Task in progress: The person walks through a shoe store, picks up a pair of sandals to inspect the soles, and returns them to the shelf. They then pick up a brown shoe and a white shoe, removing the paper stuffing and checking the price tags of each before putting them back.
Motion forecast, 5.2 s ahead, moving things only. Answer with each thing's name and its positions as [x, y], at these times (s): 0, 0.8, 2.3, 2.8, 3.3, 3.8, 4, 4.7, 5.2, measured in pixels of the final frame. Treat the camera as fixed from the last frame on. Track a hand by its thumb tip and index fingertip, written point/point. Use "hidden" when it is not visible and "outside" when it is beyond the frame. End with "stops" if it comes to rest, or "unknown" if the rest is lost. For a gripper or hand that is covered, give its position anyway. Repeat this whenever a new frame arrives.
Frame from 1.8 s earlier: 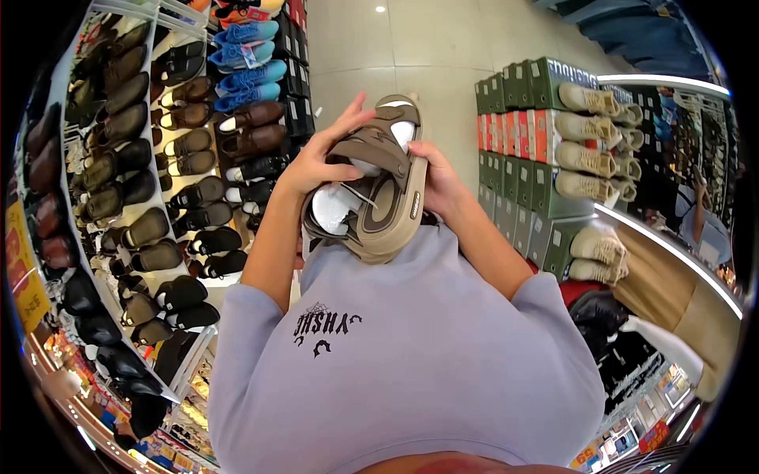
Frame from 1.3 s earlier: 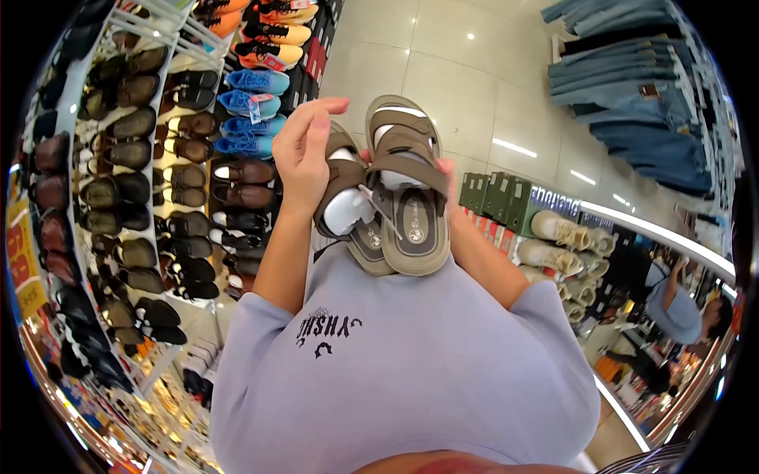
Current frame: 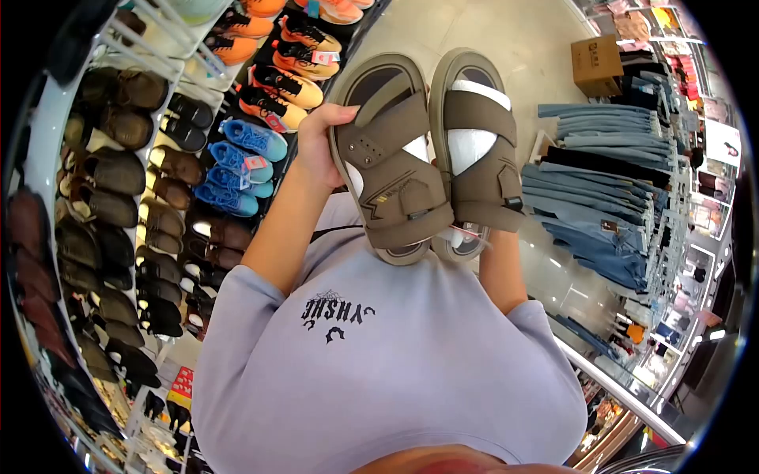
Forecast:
pair of olive-brown sandals: [427, 154] [287, 377] [227, 466] outside outside [149, 465] [137, 461] [101, 435] [74, 402]
left hand: [334, 103]/[388, 88] [244, 392]/[251, 375] [236, 464]/[235, 459] outside outside [155, 468]/[146, 461] [143, 462]/[134, 455] [106, 438]/[98, 432] [77, 408]/[72, 399]
right hand: [508, 147]/[465, 130] [288, 348]/[276, 337] [216, 466]/[201, 465] outside outside/[184, 473] [147, 468]/[138, 461] [140, 466]/[125, 460] [102, 436]/[96, 434] [77, 402]/[73, 400]

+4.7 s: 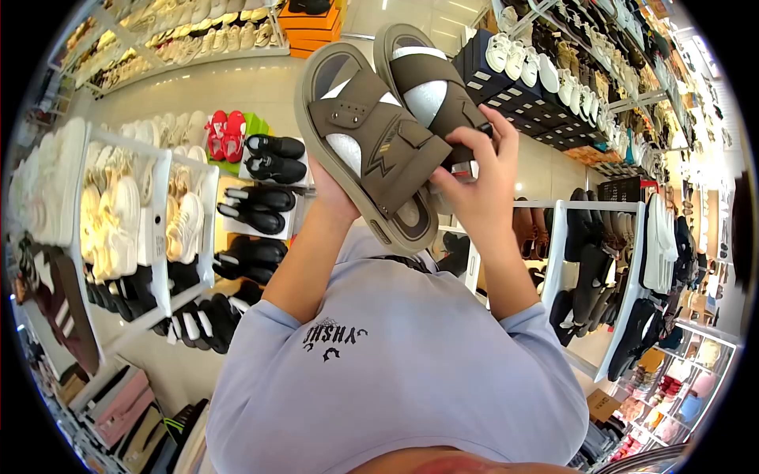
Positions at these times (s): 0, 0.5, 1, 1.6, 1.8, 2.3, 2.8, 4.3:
pair of olive-brown sandals: [391, 130] [423, 89] [457, 40] outside outside outside outside outside
left hand: [305, 122]/[372, 99] [395, 8]/[439, 18] outside outside outside outside outside outside
right hand: [423, 166]/[450, 133] [470, 62]/[483, 53] [508, 4]/outside outside outside outside outside outside

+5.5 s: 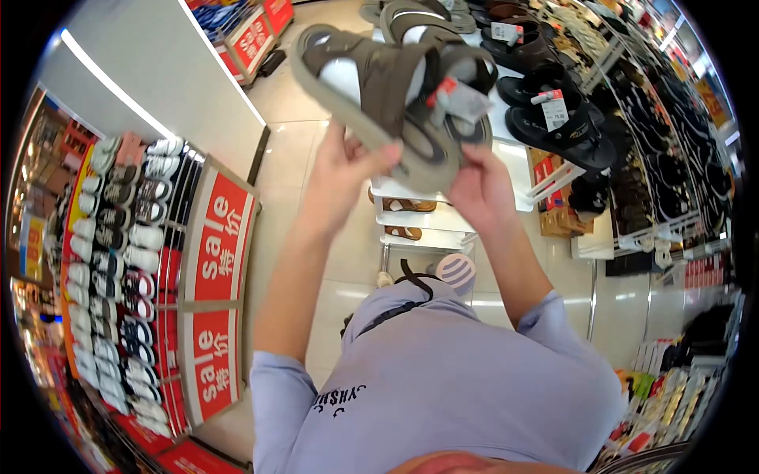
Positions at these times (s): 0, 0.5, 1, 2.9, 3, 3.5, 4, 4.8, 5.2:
pair of olive-brown sandals: [397, 95] [447, 93] [459, 93] hidden hidden hidden hidden hidden hidden
left hand: [396, 146]/[370, 103] [369, 96]/[350, 102] [292, 261]/[289, 268] [664, 284]/[669, 284] [695, 299]/[698, 298] unknown
right hand: [468, 141]/[442, 127] [451, 225]/[444, 212] [355, 409]/[355, 412] [550, 388]/[547, 385] [580, 373]/[577, 370] [573, 393]/[568, 394] [635, 346]/[631, 344] [640, 358]/[636, 358] [675, 349]/[673, 349]

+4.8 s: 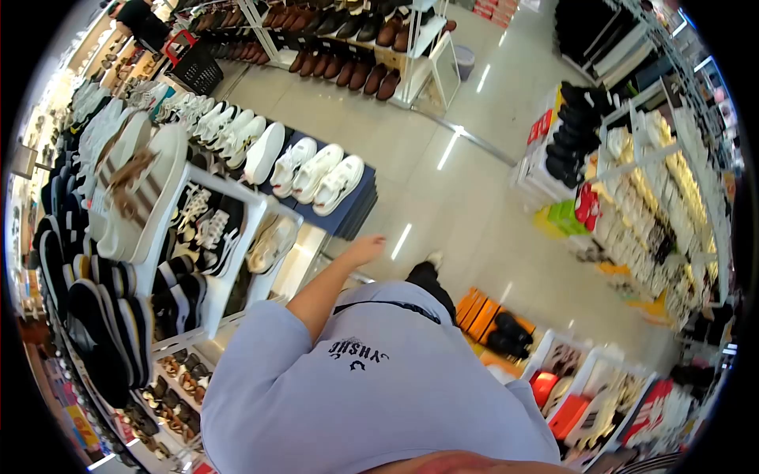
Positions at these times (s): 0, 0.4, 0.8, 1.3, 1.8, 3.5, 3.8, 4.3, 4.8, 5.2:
left hand: [377, 245]/[380, 239] [363, 256]/[362, 256] [389, 186]/[386, 192] [465, 30]/[464, 31] [462, 60]/[460, 65] outside outside outside outside outside
right hand: [453, 338]/[450, 339] [540, 215]/[536, 214] [513, 147]/[509, 148] [543, 148]/[539, 152] [565, 55]/[564, 58] outside outside outside outside outside

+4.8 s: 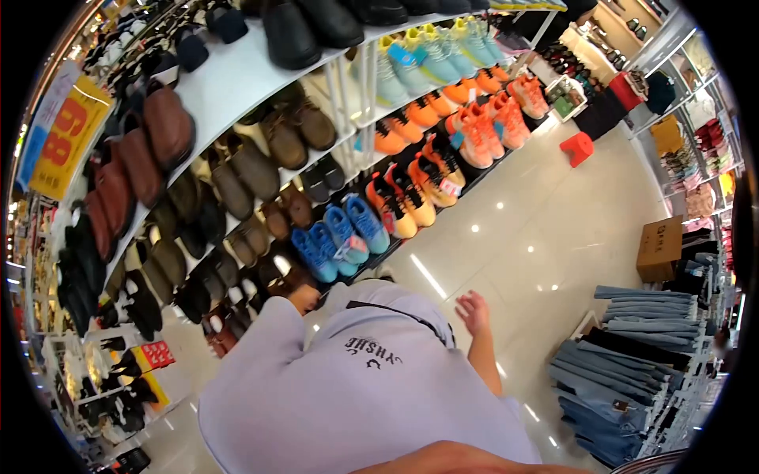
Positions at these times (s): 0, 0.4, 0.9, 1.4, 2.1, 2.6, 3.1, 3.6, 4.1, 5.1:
brown leather loafer: [168, 123] [168, 123] [168, 123] [168, 123] [164, 122] [177, 112] [309, 188] [310, 210] [364, 189] [467, 244]
white shoe stuffing insert: hidden hidden hidden hidden hidden hidden [280, 168] [326, 170] [376, 175] hidden
left hand: [318, 295]/[317, 297] [353, 169]/[349, 164] [214, 141]/[195, 151] [160, 130]/[127, 182] [184, 128]/[149, 154] [199, 125]/[158, 133] [245, 254]/[230, 222] [235, 196]/[213, 193] [309, 183]/[300, 167] [452, 308]/[438, 297]
right hand: [473, 295]/[469, 292] [483, 302]/[479, 302] [494, 202]/[491, 204] [466, 190]/[462, 193] [474, 244]/[471, 245] [445, 220]/[442, 221] [396, 121]/[366, 132] [391, 193]/[353, 183] [446, 172]/[404, 168] [521, 179]/[474, 197]

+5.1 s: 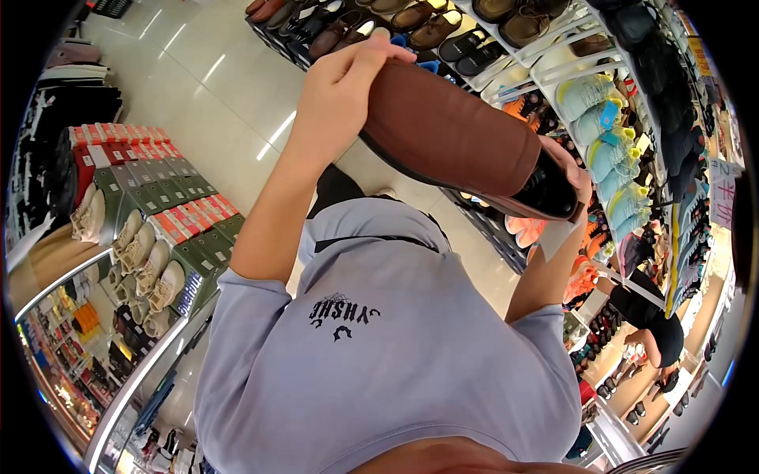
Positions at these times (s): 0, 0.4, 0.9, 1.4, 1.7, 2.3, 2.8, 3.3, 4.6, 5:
brown leather loafer: [463, 140] [376, 104] [188, 43] [152, 50] [135, 34] [118, 7] [98, 23] hidden hidden hidden
white shoe stuffing insert: hidden hidden [171, 49] [154, 44] [138, 32] [118, 6] [98, 23] hidden hidden hidden
left hand: [406, 56]/[410, 56] [289, 61]/[300, 40] [131, 112]/[162, 70] [122, 89]/[161, 60] [118, 48]/[160, 26] [101, 15]/[124, 5] unknown
right hand: [575, 168]/[524, 133] [527, 84]/[461, 82] outside [136, 21]/outside [131, 14]/outside outside/[118, 3] [98, 21]/[104, 16] unknown

